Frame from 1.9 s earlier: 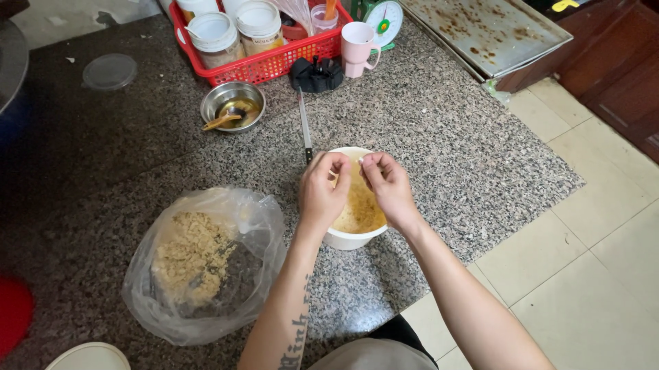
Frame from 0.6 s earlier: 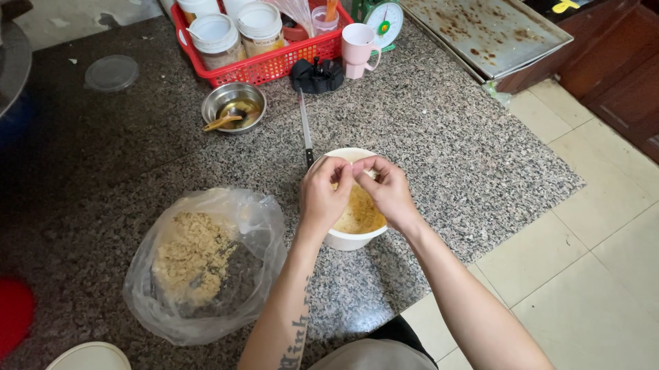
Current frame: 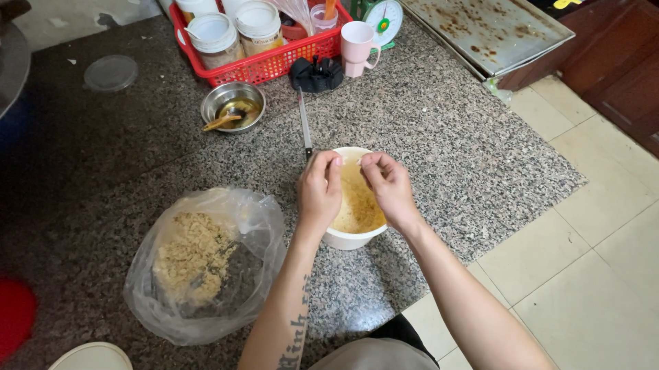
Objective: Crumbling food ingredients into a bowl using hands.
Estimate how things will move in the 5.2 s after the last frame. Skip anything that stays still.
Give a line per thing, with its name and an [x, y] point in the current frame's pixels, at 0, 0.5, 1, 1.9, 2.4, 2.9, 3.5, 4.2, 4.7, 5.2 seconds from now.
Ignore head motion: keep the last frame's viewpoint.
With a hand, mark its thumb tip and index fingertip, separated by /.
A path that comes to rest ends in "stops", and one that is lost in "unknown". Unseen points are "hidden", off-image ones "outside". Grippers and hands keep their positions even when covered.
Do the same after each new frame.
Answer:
right hand: [364, 159]/[359, 165] [362, 162]/[357, 166] [363, 171]/[363, 152] [362, 164]/[357, 167] [364, 161]/[359, 165] [361, 162]/[357, 166] [359, 167]/[353, 169] [365, 162]/[360, 165] [360, 175]/[354, 163] [365, 165]/[358, 154]

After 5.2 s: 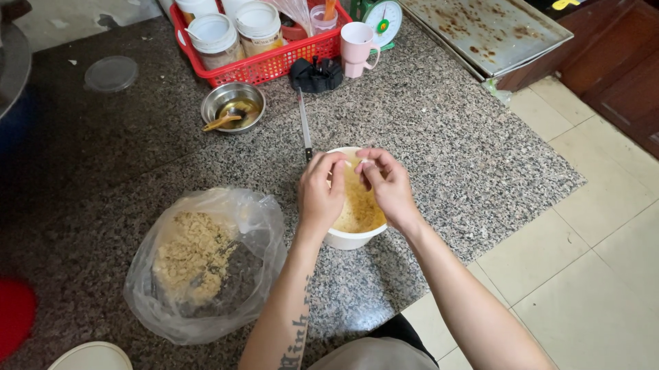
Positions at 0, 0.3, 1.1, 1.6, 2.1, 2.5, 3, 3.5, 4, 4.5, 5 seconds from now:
left hand: [339, 162]/[345, 160] [349, 166]/[352, 162] [351, 168]/[350, 169] [345, 165]/[344, 166] [346, 166]/[347, 168] [346, 164]/[344, 167] [340, 161]/[340, 156] [343, 163]/[343, 163] [335, 158]/[337, 158] [342, 163]/[343, 163] [348, 164]/[348, 166]
right hand: [366, 165]/[359, 153] [354, 171]/[353, 169] [360, 162]/[357, 167] [360, 162]/[358, 162] [360, 168]/[357, 169] [358, 171]/[356, 169] [360, 172]/[358, 165] [369, 167]/[363, 145] [360, 165]/[356, 163] stops

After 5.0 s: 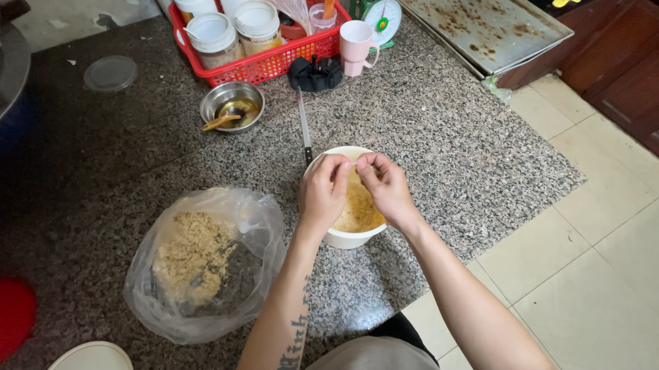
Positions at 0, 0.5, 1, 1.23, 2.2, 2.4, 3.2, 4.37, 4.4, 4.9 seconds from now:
right hand: [359, 163]/[357, 165] [358, 168]/[356, 168] [364, 169]/[360, 147] [361, 167]/[357, 149] [369, 158]/[362, 165] [362, 163]/[359, 159] [355, 175]/[351, 173] [354, 167]/[353, 168] [353, 169]/[353, 169] [366, 161]/[362, 166]

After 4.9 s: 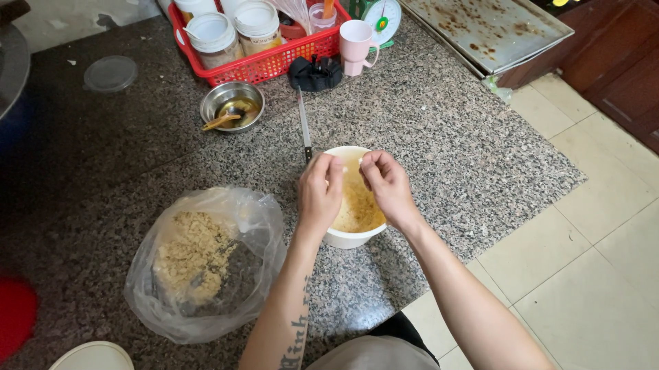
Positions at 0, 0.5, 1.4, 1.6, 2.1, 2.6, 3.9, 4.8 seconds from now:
left hand: [338, 161]/[340, 169] [339, 163]/[340, 169] [349, 168]/[351, 167] [342, 164]/[347, 162] [341, 162]/[343, 158] [347, 167]/[347, 169] stops
right hand: [366, 160]/[362, 165] [363, 168]/[359, 168] [363, 167]/[358, 157] [365, 167]/[354, 162] [357, 168]/[355, 168] [352, 172]/[351, 169] [364, 160]/[360, 165] [356, 169]/[354, 168]

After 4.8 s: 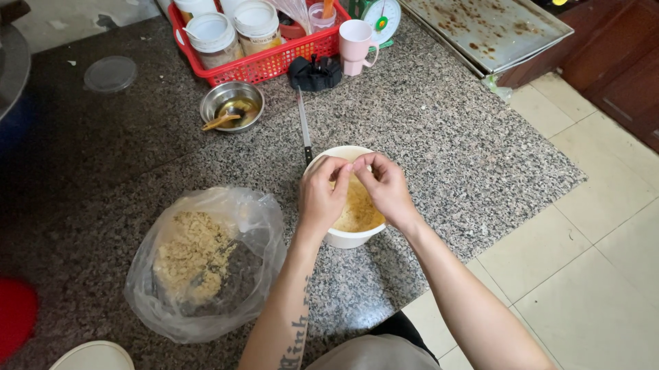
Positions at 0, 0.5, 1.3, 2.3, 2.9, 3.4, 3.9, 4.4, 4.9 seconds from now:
pale stringy food chunk: [353, 164] [355, 165] [362, 173] [354, 164] [359, 163] [359, 162] [359, 161] [351, 162] [366, 157]
left hand: [349, 167]/[349, 169] [342, 165]/[341, 167] [346, 164]/[348, 164] [351, 170]/[349, 174] [336, 165]/[335, 176] [355, 174]/[354, 170] [335, 162]/[340, 157] [343, 164]/[344, 165] [331, 162]/[332, 163]
right hand: [356, 168]/[354, 168] [362, 168]/[358, 168] [346, 177]/[346, 171] [354, 162]/[354, 166] [359, 159]/[358, 163] [365, 165]/[359, 145] [364, 163]/[362, 154] [362, 161]/[356, 156] [372, 152]/[364, 157]

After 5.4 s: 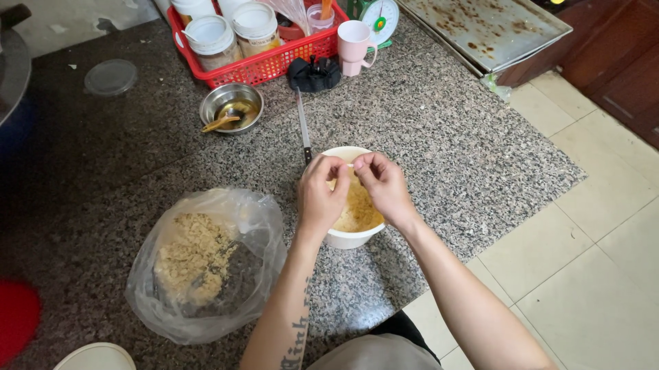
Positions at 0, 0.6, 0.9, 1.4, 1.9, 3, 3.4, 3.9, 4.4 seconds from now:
left hand: [344, 168]/[344, 169] [340, 166]/[338, 162] [356, 180]/[357, 166] [314, 165]/[317, 155] [197, 272]/[195, 263] [354, 166]/[355, 166] [355, 166]/[353, 165] [342, 161]/[345, 162] [353, 169]/[351, 172]
right hand: [357, 163]/[355, 167] [363, 169]/[361, 146] [368, 163]/[364, 142] [350, 189]/[336, 181] [355, 199]/[353, 207] [369, 163]/[366, 170] [370, 157]/[368, 161] [370, 152]/[363, 158] [357, 162]/[353, 165]

